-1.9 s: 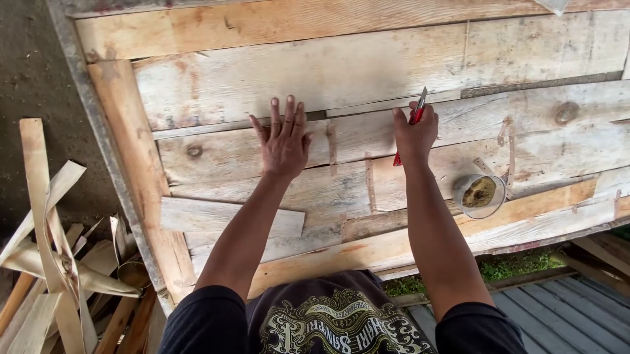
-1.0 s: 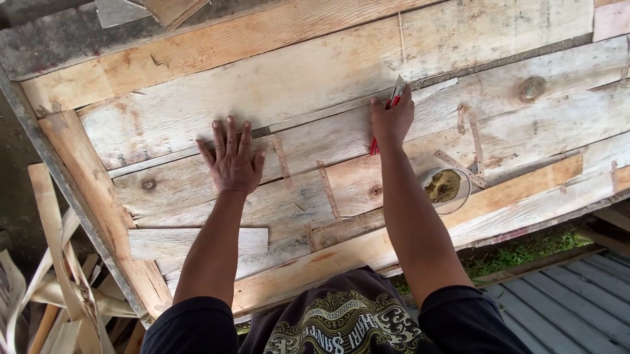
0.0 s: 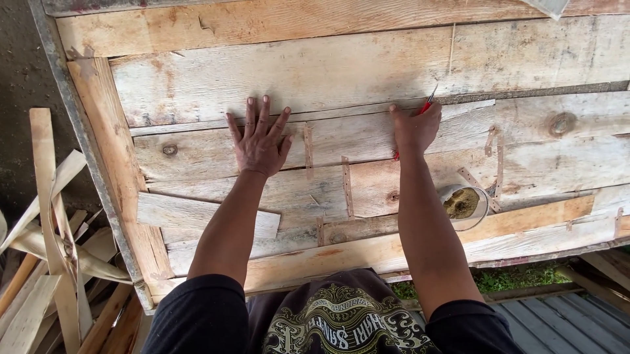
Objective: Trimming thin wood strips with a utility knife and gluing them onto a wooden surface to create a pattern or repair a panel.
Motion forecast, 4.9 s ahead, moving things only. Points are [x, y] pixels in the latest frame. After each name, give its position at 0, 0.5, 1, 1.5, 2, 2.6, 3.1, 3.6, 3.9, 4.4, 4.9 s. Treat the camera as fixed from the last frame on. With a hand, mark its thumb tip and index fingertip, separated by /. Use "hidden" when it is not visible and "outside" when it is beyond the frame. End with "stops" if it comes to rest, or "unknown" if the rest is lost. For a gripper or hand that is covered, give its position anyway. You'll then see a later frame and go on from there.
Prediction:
red utility knife: [419, 116] [419, 118] [419, 116] [320, 178] [272, 217] [287, 221] [374, 242] [459, 248] [452, 230] [514, 215] [573, 166]
short wide pale veneer strip: [208, 215] [208, 215] [208, 215] [208, 215] [202, 214] [214, 219] [294, 220] [351, 194] [378, 186] [444, 190] [533, 129]
left hand: [293, 135]/[290, 107] [292, 136]/[289, 106] [285, 133]/[273, 101] [234, 185]/[230, 170] [237, 217]/[230, 202] [252, 240]/[218, 225] [245, 220]/[233, 214] [304, 205]/[289, 198] [336, 210]/[321, 207] [393, 207]/[370, 204] [473, 137]/[457, 132]
right hand: [392, 109]/[425, 105] [393, 110]/[423, 107] [395, 107]/[423, 103] [308, 185]/[316, 174] [269, 224]/[273, 215] [277, 227]/[279, 215] [362, 233]/[362, 224] [471, 230]/[478, 228] [452, 212]/[452, 212] [556, 189]/[523, 185] [585, 144]/[587, 141]

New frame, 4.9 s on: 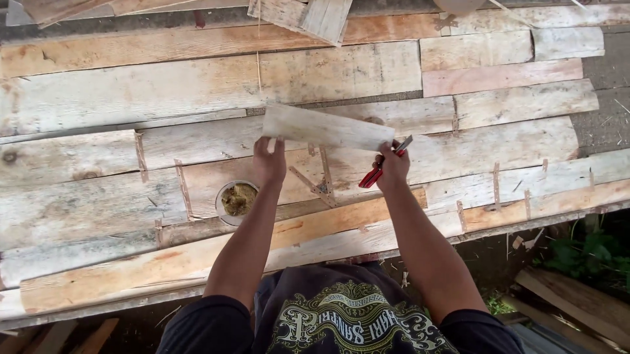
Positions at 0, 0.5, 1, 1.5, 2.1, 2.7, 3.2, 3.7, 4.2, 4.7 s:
red utility knife: [385, 162] [387, 132] [393, 124] [403, 129] [337, 104] [266, 108] [268, 106] [275, 105] [281, 104] [291, 102]
short wide pale veneer strip: [328, 129] [333, 111] [332, 111] [337, 125] [332, 135] [331, 132] [333, 133] [331, 132] stops
left hand: [281, 138]/[274, 137] [301, 135]/[273, 118] [288, 137]/[272, 114] [292, 126]/[272, 119] [300, 128]/[275, 118] [303, 127]/[277, 120] [301, 122]/[276, 120] [301, 121]/[279, 122] [300, 119]/[275, 118] [300, 116]/[278, 109]
right hand: [385, 142]/[390, 141] [382, 114]/[385, 112] [384, 111]/[387, 109] [386, 124]/[389, 123] [339, 106]/[339, 106] [273, 110]/[276, 107] [275, 106]/[278, 106] [281, 106]/[285, 105] [288, 105]/[291, 104] [298, 103]/[301, 103]

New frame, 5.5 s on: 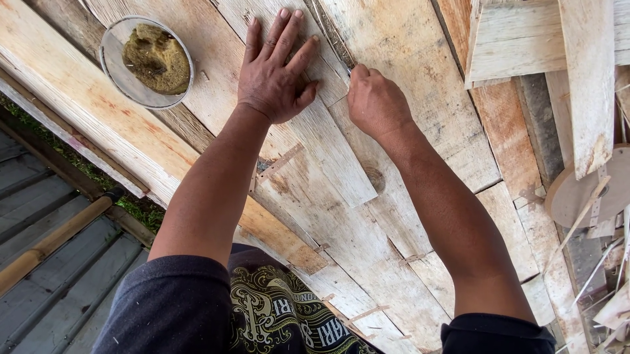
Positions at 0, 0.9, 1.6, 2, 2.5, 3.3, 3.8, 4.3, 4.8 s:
red utility knife: [352, 73] [363, 93] [373, 97] [376, 91] [300, 225] [349, 203] [361, 180] [359, 175] [358, 172]
short wide pale veneer strip: [326, 142] [326, 141] [322, 140] [323, 140] [316, 139] [325, 122] [339, 95] [336, 89] [334, 85]
left hand: [323, 83]/[316, 39] [323, 81]/[317, 38] [320, 85]/[317, 35] [321, 86]/[313, 38] [304, 80]/[305, 33] [281, 64]/[282, 23] [291, 45]/[293, 14] [290, 40]/[301, 7] [303, 56]/[324, 42]
right hand: [354, 83]/[359, 85] [368, 104]/[372, 106] [372, 96]/[380, 87] [374, 97]/[381, 93] [282, 217]/[302, 198] [367, 190]/[372, 193] [378, 160]/[382, 167] [377, 152]/[381, 160] [369, 151]/[377, 157]

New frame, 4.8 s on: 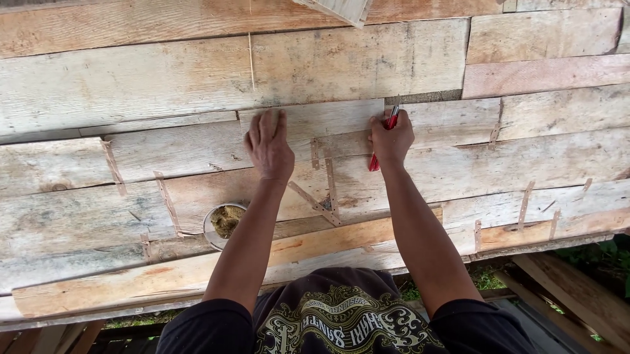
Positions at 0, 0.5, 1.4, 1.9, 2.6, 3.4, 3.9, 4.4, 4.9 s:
red utility knife: [385, 137] [385, 131] [385, 133] [386, 132] [436, 114] [434, 104] [433, 103] [439, 100] [440, 99]
left hand: [283, 130]/[282, 112] [314, 139]/[300, 106] [313, 139]/[298, 105] [315, 138]/[310, 107] stops
right hand: [374, 119]/[383, 116] [374, 120]/[384, 107] [375, 118]/[385, 107] [378, 115]/[383, 107] [398, 111]/[400, 109] [398, 110]/[390, 103] [396, 109]/[392, 104] [398, 108]/[393, 103] [398, 107]/[405, 105]

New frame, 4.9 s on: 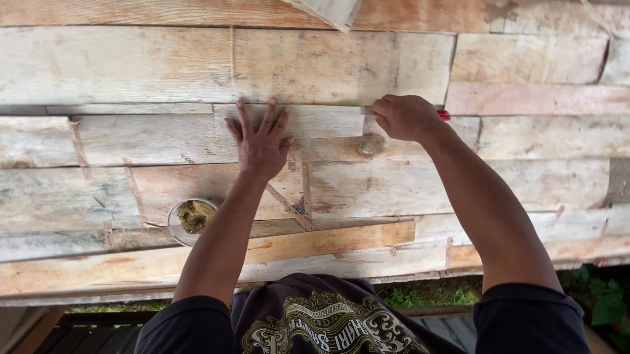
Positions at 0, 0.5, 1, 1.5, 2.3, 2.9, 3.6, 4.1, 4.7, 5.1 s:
red utility knife: [418, 113] [383, 110] [385, 104] [256, 105] [261, 106] [272, 105] [258, 100] [279, 106] [293, 112] [299, 126]
short wide pale veneer strip: [289, 121] [287, 122] [286, 122] [292, 121] [290, 121] [307, 118] [290, 119] [286, 120] [280, 130] [277, 143]
left hand: [293, 139]/[289, 109] [289, 140]/[285, 108] [291, 140]/[278, 113] [296, 137]/[274, 116] [293, 133]/[274, 117] [298, 130]/[290, 124] [292, 134]/[274, 119] [289, 135]/[275, 123] [281, 155]/[271, 143] [278, 165]/[267, 149]
right hand: [377, 117]/[384, 116] [370, 116]/[384, 121] [369, 96]/[371, 95] [230, 111]/[236, 107] [238, 112]/[239, 111] [242, 115]/[242, 111] [237, 103]/[239, 100] [280, 120]/[273, 101] [286, 128]/[290, 106] [288, 138]/[297, 121]

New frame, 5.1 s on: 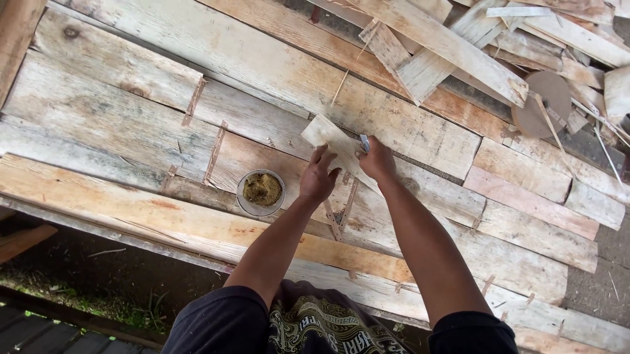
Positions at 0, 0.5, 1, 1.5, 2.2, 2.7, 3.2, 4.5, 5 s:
red utility knife: [367, 148] [315, 196] [298, 201] [269, 237] [274, 230] [220, 212] [192, 202] [207, 205] [204, 209]
short wide pale veneer strip: [345, 154] [269, 178] [215, 220] [223, 232] [232, 227] [217, 224] [212, 227] [226, 229] [231, 234]
clear plastic cup with yellow-brown sponge: [261, 192] [272, 177] [283, 163] [291, 150] stops
left hand: [339, 171]/[337, 156] [249, 173]/[228, 159] [193, 226]/[167, 226] [207, 236]/[169, 241] [208, 229]/[169, 211] [208, 222]/[171, 206] [207, 226]/[169, 205] [211, 222]/[168, 206] [213, 223]/[171, 205]
right hand: [356, 153]/[366, 144] [294, 169]/[302, 173] [296, 172]/[300, 177] [264, 253]/[258, 229] [272, 244]/[264, 224] [217, 216]/[221, 211] [182, 205]/[187, 201] [185, 205]/[178, 193] [178, 204]/[173, 197]

